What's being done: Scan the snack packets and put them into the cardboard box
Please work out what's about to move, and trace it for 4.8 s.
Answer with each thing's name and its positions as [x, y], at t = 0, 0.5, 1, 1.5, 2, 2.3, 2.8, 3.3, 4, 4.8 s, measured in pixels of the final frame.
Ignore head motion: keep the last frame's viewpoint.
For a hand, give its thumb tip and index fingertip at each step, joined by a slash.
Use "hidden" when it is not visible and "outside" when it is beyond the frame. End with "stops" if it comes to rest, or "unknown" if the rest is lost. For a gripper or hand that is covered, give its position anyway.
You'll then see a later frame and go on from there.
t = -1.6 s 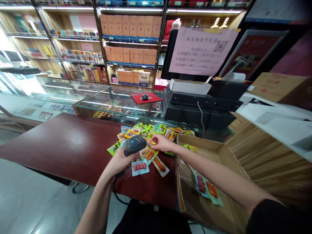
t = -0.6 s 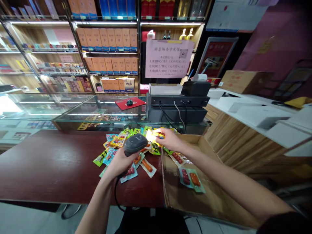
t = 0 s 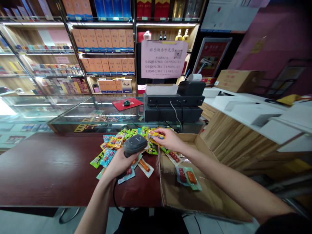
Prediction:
dark gray barcode scanner: [135, 145] [148, 144] [133, 143] [110, 149] [110, 151] [114, 148] [130, 147] [139, 143] [145, 144] [147, 143]
small yellow snack packet: [156, 136] [177, 145] [173, 166] stops
long yellow snack packet: hidden hidden hidden [131, 143] [130, 145] [134, 141] [147, 137] [168, 135] [177, 136] [180, 136]
left hand: [139, 153]/[135, 157] [152, 153]/[148, 155] [137, 151]/[133, 156] [114, 156]/[111, 161] [114, 158]/[112, 161] [118, 156]/[116, 161] [134, 155]/[130, 160] [144, 151]/[139, 155] [148, 153]/[145, 153] [151, 151]/[148, 151]
right hand: [154, 138]/[151, 135] [185, 143]/[183, 138] [161, 140]/[160, 137] [138, 147]/[136, 142] [140, 146]/[138, 145] [143, 143]/[142, 144] [148, 137]/[147, 139] [162, 137]/[162, 135] [170, 137]/[170, 135] [171, 137]/[171, 135]

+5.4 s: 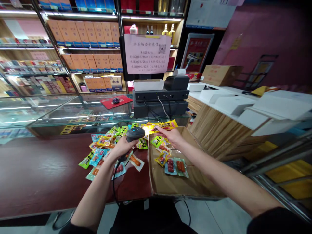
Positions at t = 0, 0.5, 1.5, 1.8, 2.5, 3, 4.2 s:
dark gray barcode scanner: [135, 135] [135, 134] [124, 128] [121, 126] [117, 125] [128, 127] [128, 128]
long yellow snack packet: [160, 127] [160, 127] [168, 140] [150, 142] stops
green snack packet: hidden hidden hidden hidden [137, 126] [150, 127] [161, 129]
right hand: [157, 128]/[157, 127] [156, 128]/[157, 127] [172, 122]/[172, 122] [151, 122]/[150, 120] [133, 128]/[136, 125] [145, 127]/[148, 128] [157, 130]/[161, 130]

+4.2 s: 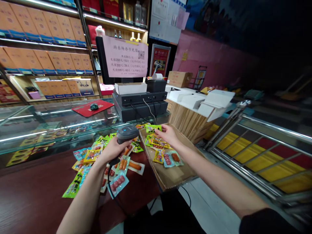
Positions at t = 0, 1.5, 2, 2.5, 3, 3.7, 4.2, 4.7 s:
dark gray barcode scanner: [127, 134] [102, 135] [117, 134] [132, 138] [132, 138] [122, 136] [97, 134] [86, 135]
green snack packet: [153, 129] [159, 164] stops
green snack packet: hidden [123, 143] [138, 133] [151, 135] [152, 135] [152, 140] hidden hidden
left hand: [132, 141]/[127, 147] [106, 145]/[102, 149] [121, 142]/[118, 147] [137, 145]/[131, 150] [137, 146]/[132, 150] [126, 144]/[120, 150] [102, 143]/[96, 150] [91, 142]/[89, 146]
right hand: [154, 130]/[156, 130] [124, 144]/[125, 142] [139, 133]/[141, 131] [153, 135]/[156, 132] [157, 138]/[156, 134] [155, 132]/[158, 130] [129, 135]/[131, 132] [114, 143]/[114, 140]

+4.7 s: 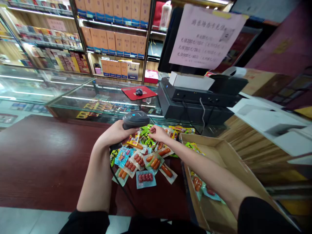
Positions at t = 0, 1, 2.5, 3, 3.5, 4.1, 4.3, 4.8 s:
dark gray barcode scanner: [136, 120] [183, 141] [166, 145] [171, 136] [176, 127] [158, 124] [159, 127] [159, 120]
green snack packet: [149, 133] [208, 147] [201, 160] [201, 160] [201, 160] hidden hidden hidden
green snack packet: hidden hidden [152, 161] [152, 161] [158, 158] [157, 149] [156, 149] [164, 141]
left hand: [139, 130]/[135, 133] [189, 153]/[177, 156] [171, 157]/[163, 160] unknown
right hand: [149, 135]/[151, 132] [209, 147]/[211, 146] [191, 145]/[191, 143] [160, 167]/[151, 156] [168, 155]/[162, 155] [168, 152]/[163, 150] [164, 152]/[163, 151] [171, 143]/[170, 139]

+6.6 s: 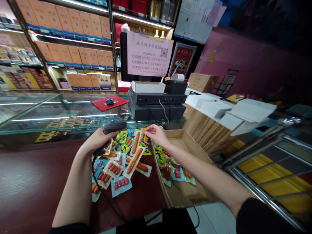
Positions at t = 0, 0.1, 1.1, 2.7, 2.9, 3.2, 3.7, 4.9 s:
dark gray barcode scanner: [115, 125] [111, 124] [117, 126] [158, 147] [154, 143] [144, 134] [149, 139] [218, 177]
green snack packet: hidden hidden [130, 135] [179, 144] [179, 144] [173, 157] [173, 157] hidden
left hand: [120, 134]/[115, 139] [116, 133]/[112, 138] [121, 134]/[117, 138] [162, 158]/[157, 161] [158, 154]/[153, 156] [149, 145]/[144, 149] [145, 165]/[149, 146] [173, 158]/[168, 140]
right hand: [145, 133]/[147, 131] [138, 133]/[139, 132] [133, 130]/[135, 129] [187, 150]/[193, 154] [190, 149]/[196, 148] [180, 151]/[182, 149] [144, 148]/[140, 145] [208, 189]/[205, 186]

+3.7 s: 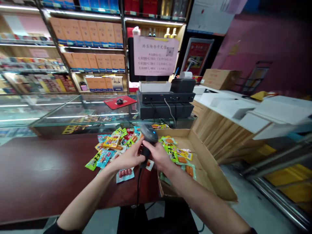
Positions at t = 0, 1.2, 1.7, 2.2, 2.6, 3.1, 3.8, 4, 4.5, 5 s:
dark gray barcode scanner: [149, 135] [207, 170] [244, 202] [240, 189] [215, 176] [170, 166] [200, 164] [223, 172] [237, 189] [236, 191]
green snack packet: hidden [170, 147] [208, 170] [205, 165] [188, 177] hidden hidden hidden hidden hidden
long yellow snack packet: hidden hidden hidden hidden hidden [127, 156] [150, 139] [173, 144] [196, 149] [194, 149]
left hand: [143, 157]/[149, 141] [169, 152]/[166, 136] [201, 163]/[192, 158] [201, 161]/[192, 153] [181, 146]/[175, 144] [140, 157]/[135, 152] [152, 142]/[153, 143] [178, 147]/[175, 147] [203, 151]/[197, 147] [202, 152]/[195, 149]
right hand: [143, 141]/[140, 139] [196, 180]/[195, 178] [234, 216]/[234, 214] [226, 200]/[221, 191] [206, 186]/[205, 179] [162, 179]/[165, 178] [192, 176]/[193, 173] [213, 183]/[211, 178] [229, 201]/[223, 191] [225, 203]/[223, 198]

